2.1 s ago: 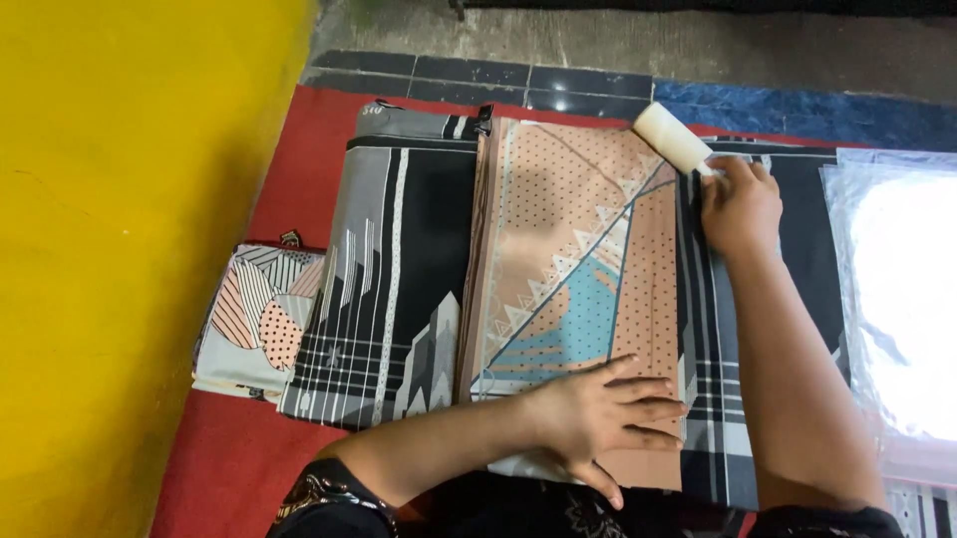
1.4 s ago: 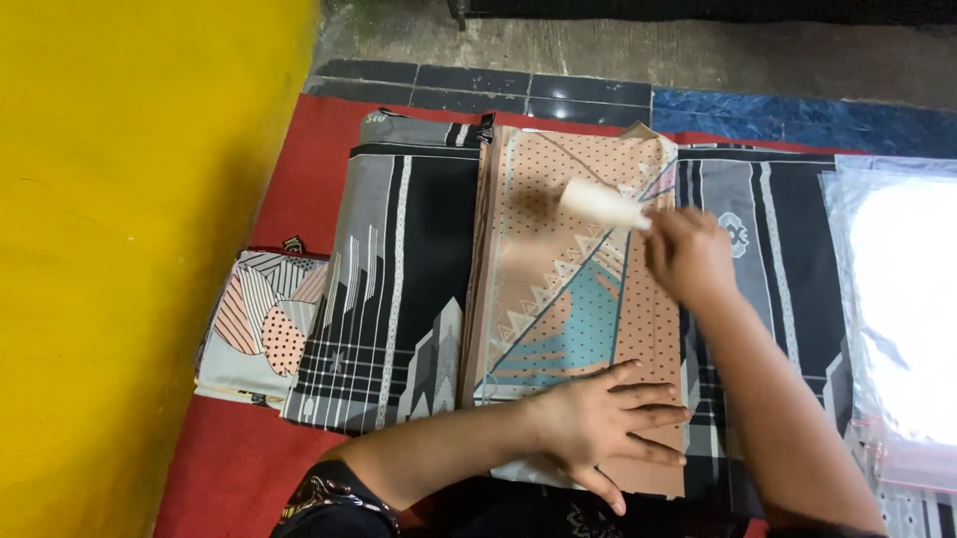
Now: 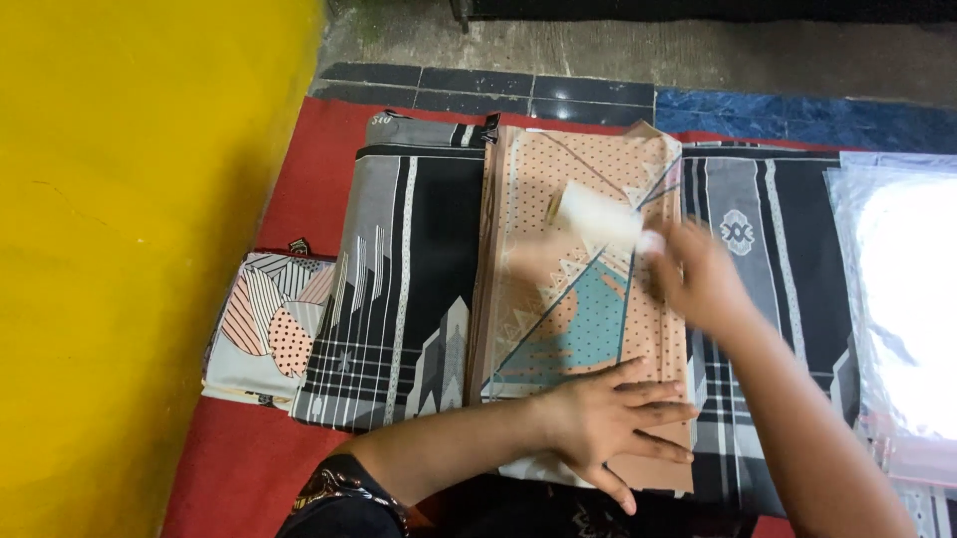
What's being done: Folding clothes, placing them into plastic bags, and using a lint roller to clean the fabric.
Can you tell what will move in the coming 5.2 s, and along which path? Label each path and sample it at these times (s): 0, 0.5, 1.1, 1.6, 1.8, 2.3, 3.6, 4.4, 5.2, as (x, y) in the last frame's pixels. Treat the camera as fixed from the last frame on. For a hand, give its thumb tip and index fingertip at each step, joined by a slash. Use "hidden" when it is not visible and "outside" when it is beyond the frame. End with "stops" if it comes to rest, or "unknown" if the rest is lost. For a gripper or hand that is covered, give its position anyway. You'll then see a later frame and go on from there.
white lint roller: (603, 220) (593, 177) (556, 311) (611, 157) (548, 285) (596, 162) (541, 241) (524, 230) (526, 203)
right hand: (656, 252)/(647, 233) (642, 207)/(636, 191) (608, 326)/(601, 312) (656, 195)/(653, 177) (605, 302)/(592, 287) (639, 196)/(636, 183) (599, 248)/(585, 236) (581, 239)/(566, 224) (580, 223)/(570, 209)

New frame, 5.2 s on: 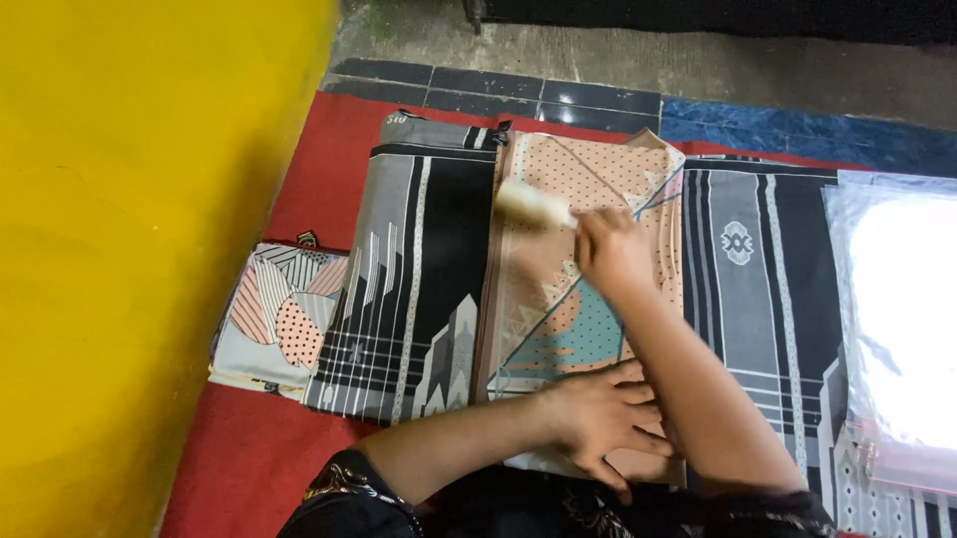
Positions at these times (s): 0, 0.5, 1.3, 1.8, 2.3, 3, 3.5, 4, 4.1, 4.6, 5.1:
white lint roller: (535, 206) (530, 297) (573, 307) (593, 269) (641, 204) (618, 315) (646, 231) (620, 326) (626, 292) (663, 309) (642, 397)
left hand: (623, 493)/(670, 446) (625, 491)/(660, 446) (628, 505)/(670, 449) (629, 481)/(650, 425) (632, 478)/(647, 432) (624, 478)/(641, 438) (630, 482)/(643, 439) (626, 487)/(652, 446) (626, 490)/(648, 446) (599, 389)/(601, 379) (522, 342)/(522, 301)
right hand: (588, 228)/(578, 214) (582, 321)/(570, 304) (632, 330)/(615, 308) (646, 303)/(636, 290) (680, 249)/(672, 231) (662, 349)/(654, 335) (687, 267)/(685, 257) (674, 347)/(659, 333) (674, 321)/(669, 309) (705, 344)/(703, 331) (703, 427)/(685, 405)

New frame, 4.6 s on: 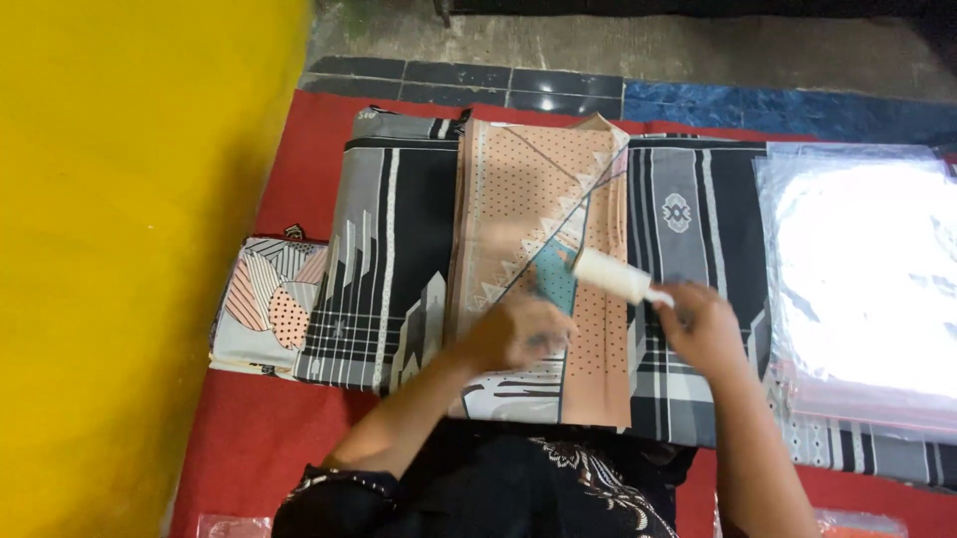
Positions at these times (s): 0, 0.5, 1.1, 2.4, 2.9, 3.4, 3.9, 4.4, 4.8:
white lint roller: (618, 278) (600, 355) (563, 322) (517, 384) (508, 333) (493, 328) (653, 204) (649, 180) (649, 177)
left hand: (561, 349)/(563, 341) (495, 314)/(493, 278) (492, 298)/(490, 278) (474, 271)/(484, 255) (462, 235)/(471, 221) (471, 238)/(454, 216) (470, 241)/(446, 195) (478, 247)/(457, 181) (493, 244)/(471, 181)
right hand: (653, 306)/(652, 295) (651, 376)/(636, 359) (603, 352)/(600, 333) (562, 384)/(540, 374) (557, 349)/(542, 337) (536, 354)/(525, 337) (629, 259)/(652, 264) (615, 248)/(636, 245) (611, 245)/(632, 243)

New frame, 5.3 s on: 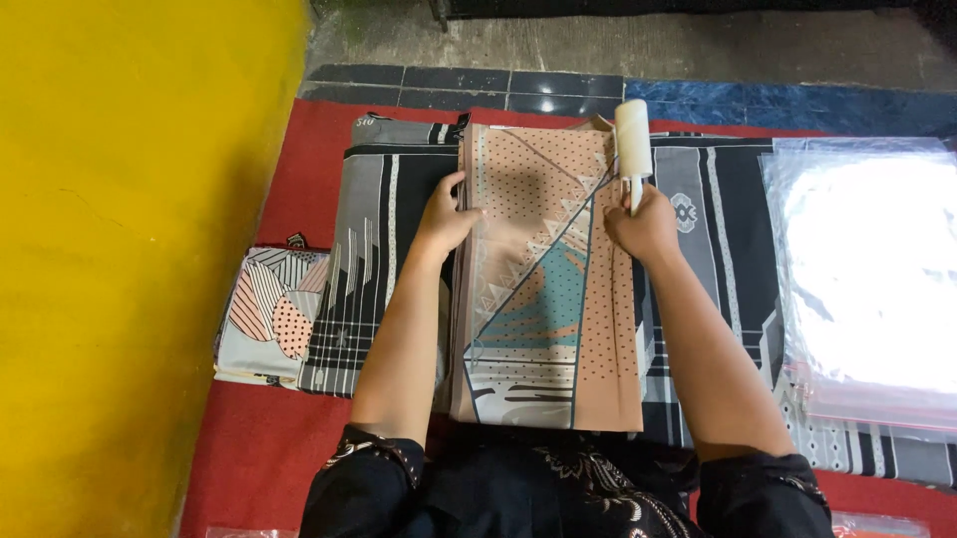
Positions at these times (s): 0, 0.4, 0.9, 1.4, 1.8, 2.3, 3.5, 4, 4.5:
white lint roller: (634, 146) (657, 121) (622, 233) (625, 304) (617, 351) (604, 345) (541, 319) (596, 280) (666, 267)
left hand: (482, 213)/(462, 178) (479, 183)/(479, 156) (510, 322)/(506, 270) (508, 367)/(496, 319) (492, 330)/(489, 298) (478, 325)/(482, 295) (514, 318)/(512, 272) (514, 291)/(505, 254) (522, 272)/(508, 231)
right hand: (612, 214)/(624, 211) (623, 188)/(634, 187) (612, 298)/(637, 291) (660, 343)/(656, 328) (664, 372)/(650, 359) (648, 378)/(641, 364) (542, 380)/(544, 356) (584, 343)/(591, 323) (647, 325)/(657, 305)

